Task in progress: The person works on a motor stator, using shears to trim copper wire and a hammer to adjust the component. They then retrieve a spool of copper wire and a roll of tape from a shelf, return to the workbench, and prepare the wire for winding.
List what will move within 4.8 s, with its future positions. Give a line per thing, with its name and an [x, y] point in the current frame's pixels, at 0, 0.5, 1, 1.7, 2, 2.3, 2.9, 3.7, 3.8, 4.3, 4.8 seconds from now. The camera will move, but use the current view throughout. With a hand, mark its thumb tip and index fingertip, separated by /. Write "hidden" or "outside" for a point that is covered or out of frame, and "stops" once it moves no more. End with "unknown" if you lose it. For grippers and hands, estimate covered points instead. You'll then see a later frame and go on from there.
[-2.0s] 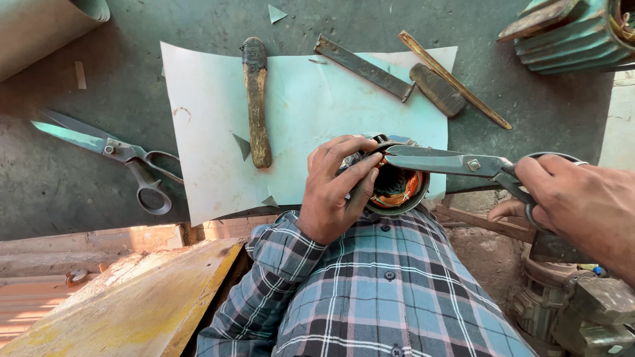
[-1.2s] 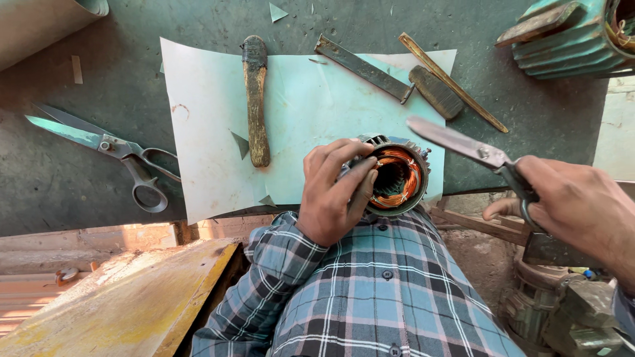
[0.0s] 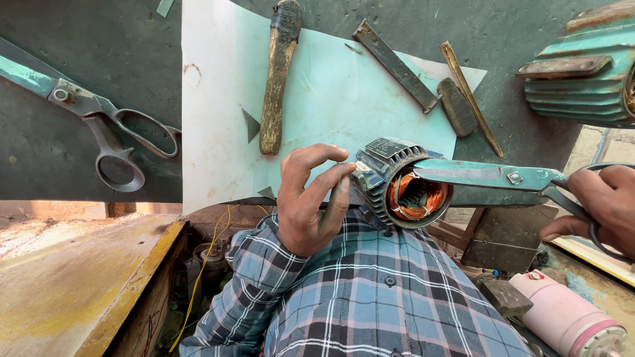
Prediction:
small blue motor stator with copper windings: [405, 184] [404, 184] [406, 184] [381, 172] [410, 155] [410, 155] [410, 155] [410, 155] [410, 155] [403, 148] [398, 152]
dark all-metal shears: [518, 178] [512, 175] [563, 159] [486, 200] [574, 138] [470, 216] [445, 237] [454, 230] [489, 221] [517, 153] [501, 117]
left hand: [342, 181]/[350, 166] [344, 180]/[352, 167] [356, 184]/[363, 164] [370, 153]/[375, 101] [364, 221]/[352, 150] [357, 199]/[360, 139] [325, 203]/[342, 155] [316, 201]/[329, 160] [323, 201]/[337, 163] [391, 184]/[415, 173] [408, 195]/[410, 127]
right hand: [553, 236]/[584, 203] [548, 234]/[572, 196] [558, 238]/[572, 196] [453, 235]/[436, 213] [505, 202]/[503, 166] [443, 256]/[497, 250] [440, 287]/[469, 293] [435, 279]/[473, 288] [442, 266]/[487, 276] [487, 198]/[516, 199] [492, 169]/[519, 149]

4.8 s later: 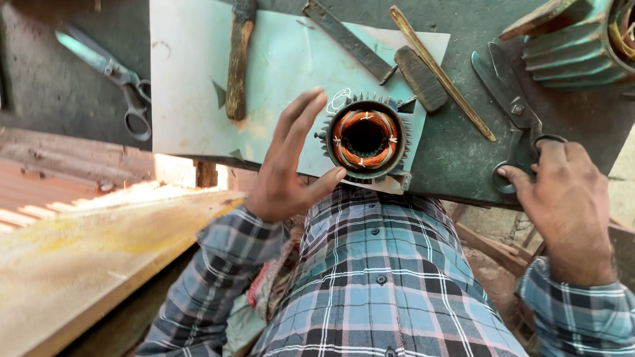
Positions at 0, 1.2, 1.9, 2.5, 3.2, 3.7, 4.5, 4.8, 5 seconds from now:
small blue motor stator with copper windings: [366, 139] [365, 149] [371, 156] [364, 167] [360, 164] [360, 162] [367, 163] [368, 162] [363, 160]
dark all-metal shears: [519, 111] [489, 106] stops
left hand: [339, 173]/[320, 100] [356, 191]/[351, 93] [321, 168]/[329, 97] [321, 167]/[334, 106] [323, 166]/[336, 109] [323, 167]/[336, 108] [322, 169]/[336, 110] [319, 166]/[333, 105] [321, 160]/[333, 94]
right hand: [501, 172]/[544, 151] [404, 180]/[394, 103] [347, 197]/[360, 159] [341, 202]/[354, 171] [347, 197]/[347, 168] [341, 196]/[349, 171] [339, 183]/[345, 171] [369, 152]/[394, 122] [345, 189]/[397, 119]

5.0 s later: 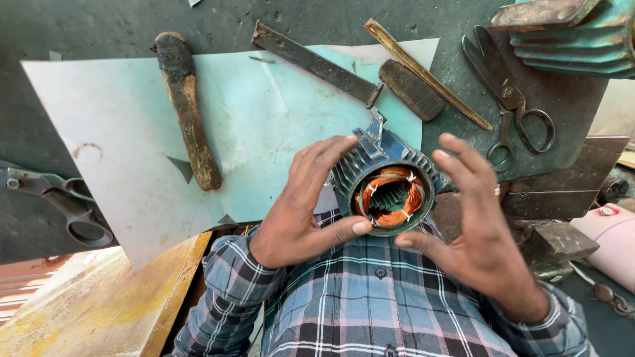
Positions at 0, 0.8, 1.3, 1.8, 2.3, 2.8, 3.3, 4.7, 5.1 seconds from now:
small blue motor stator with copper windings: [388, 185] [384, 173] [381, 180] [377, 176] [381, 179] [394, 183] [402, 186] [429, 188] [425, 174]
left hand: [369, 230]/[350, 141] [375, 215]/[370, 137] [355, 232]/[354, 137] [356, 217]/[367, 105] [352, 220]/[376, 129] [374, 220]/[365, 141] [389, 202]/[396, 158] [413, 165]/[428, 139] [435, 186]/[461, 169]
right hand: [400, 246]/[441, 156] [374, 225]/[416, 139] [382, 237]/[417, 148] [369, 234]/[405, 144] [372, 232]/[406, 144] [424, 247]/[447, 146] [465, 186]/[465, 175] [493, 183]/[500, 174] [473, 193]/[481, 176]

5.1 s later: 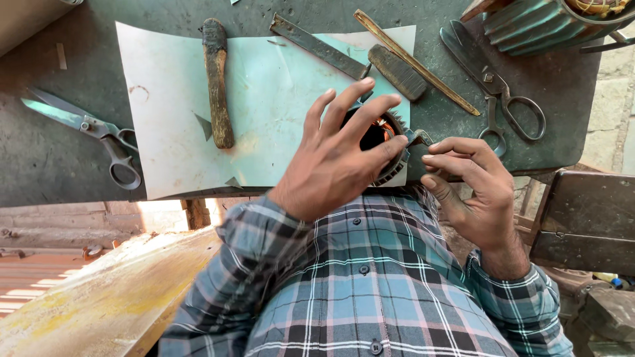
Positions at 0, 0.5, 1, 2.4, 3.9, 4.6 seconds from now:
small blue motor stator with copper windings: [372, 147] [380, 157] [371, 160] [372, 164] [364, 185] [352, 180]
thin wooden stick: [417, 64] [409, 60] [533, 158] [520, 162] [454, 100] [400, 133]
wooden mallet handle with black taped end: [217, 84] [217, 84] [217, 84] [217, 84] [217, 84] [228, 102]
left hand: [382, 161]/[401, 143] [367, 120]/[386, 104] [372, 118]/[385, 111] [373, 123]/[388, 113] [331, 193]/[327, 170] [247, 147]/[216, 125]
right hand: [425, 179]/[431, 162] [438, 94]/[442, 73] [456, 156]/[454, 144] [418, 172]/[423, 163] [458, 146]/[470, 130] [390, 82]/[392, 60]

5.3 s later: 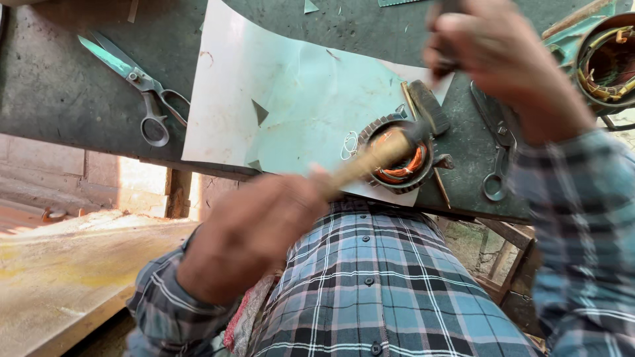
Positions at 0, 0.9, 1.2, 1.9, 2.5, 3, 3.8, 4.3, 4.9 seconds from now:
small blue motor stator with copper windings: [395, 155] [395, 155] [395, 155] [395, 155] [395, 155] [395, 155] [395, 155] [366, 154] [349, 160]
wooden mallet handle with black taped end: [357, 167] [429, 196] [439, 190] [383, 191] [376, 95] [385, 185] [353, 169] [343, 52] [351, 177]
flat dark metal bar: [446, 25] [426, 172] [550, 20] [485, 41] [468, 126] [535, 79] [482, 71] [466, 138] [558, 67]
left hand: [315, 211]/[318, 179] [397, 229]/[385, 228] [396, 226]/[389, 216] [341, 229]/[328, 204] [333, 156]/[319, 133] [337, 231]/[349, 199] [309, 222]/[292, 183] [328, 94]/[320, 66] [318, 220]/[329, 193]
right hand: [445, 22]/[436, 29] [490, 183]/[494, 184] [501, 125]/[490, 118] [478, 92]/[471, 97] [466, 161]/[452, 160] [517, 135]/[505, 128] [462, 125]/[455, 123] [436, 172]/[430, 167] [521, 131]/[517, 126]

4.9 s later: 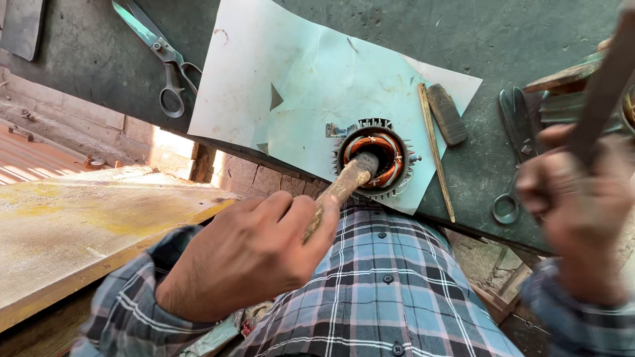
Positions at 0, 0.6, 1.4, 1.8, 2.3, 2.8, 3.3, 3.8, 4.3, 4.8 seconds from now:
wooden mallet handle with black taped end: [339, 190] [339, 190] [365, 134] [305, 162] [281, 139] [276, 67] [284, 63] stops
flat dark metal bar: [605, 89] [522, 80] [519, 129] [581, 103] [369, 160] [387, 84] stops
left hand: [310, 225]/[325, 199] [297, 232]/[309, 198] [320, 175]/[327, 140] [276, 199]/[302, 167] [266, 187]/[274, 162] [274, 106]/[260, 90] [271, 107]/[262, 82] [276, 109]/[276, 91] [292, 120]/[294, 102] [328, 141]/[341, 127]
right hand: [550, 157]/[546, 150] [491, 155]/[489, 151] [490, 173]/[482, 167] [537, 170]/[529, 163] [394, 225]/[400, 225] [441, 145]/[494, 127] [281, 143]/[331, 49] [362, 135]/[406, 69] [381, 112]/[388, 67] [376, 142]/[359, 132]

